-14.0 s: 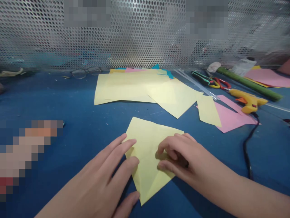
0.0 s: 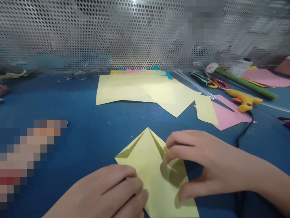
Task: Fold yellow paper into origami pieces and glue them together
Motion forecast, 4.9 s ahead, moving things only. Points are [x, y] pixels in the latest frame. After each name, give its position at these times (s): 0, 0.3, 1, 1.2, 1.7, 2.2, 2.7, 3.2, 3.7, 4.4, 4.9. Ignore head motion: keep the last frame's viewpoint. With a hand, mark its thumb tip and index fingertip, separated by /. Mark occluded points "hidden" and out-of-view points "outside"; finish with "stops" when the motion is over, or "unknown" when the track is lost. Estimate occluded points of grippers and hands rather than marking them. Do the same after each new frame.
folded yellow origami paper: [155, 179] [157, 180] [156, 179] [156, 179] [153, 174] [152, 173] [151, 173] [151, 174] [151, 176] [149, 174] [157, 177]
right hand: [176, 205]/[171, 167] [174, 192]/[179, 173] outside/[161, 176] outside/[161, 175] outside/[161, 202] outside/[145, 217] outside outside outside/[137, 215] outside [168, 134]/[168, 131]

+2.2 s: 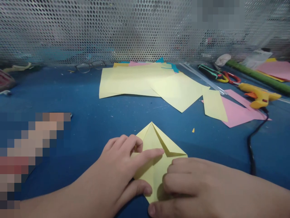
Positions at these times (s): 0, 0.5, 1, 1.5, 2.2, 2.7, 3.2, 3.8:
folded yellow origami paper: [155, 167] [155, 168] [155, 168] [154, 170] [153, 168] [161, 172] [161, 172] [167, 179]
left hand: [145, 177]/[163, 155] [149, 179]/[163, 155] [143, 174]/[159, 146] [134, 156]/[150, 140] [130, 158]/[151, 149] [133, 160]/[148, 154] [120, 161]/[129, 174] [131, 182]/[132, 178]
right hand: outside/[148, 211] outside/[145, 212] outside/[148, 213] outside/[140, 208] outside [173, 129]/[173, 126] [167, 140]/[165, 117] [164, 158]/[155, 144]

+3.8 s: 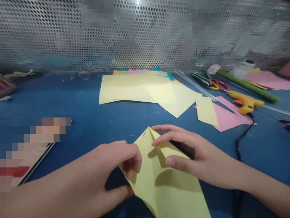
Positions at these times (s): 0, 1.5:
folded yellow origami paper: [162, 179] [146, 189]
left hand: [130, 183]/[131, 180] [134, 141]/[134, 147]
right hand: [160, 160]/[152, 148] [169, 160]/[156, 177]

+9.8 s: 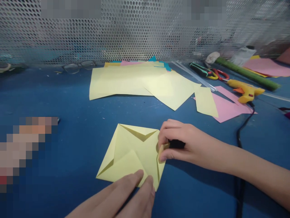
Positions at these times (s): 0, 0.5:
right hand: [154, 159]/[163, 157] [162, 153]/[167, 158]

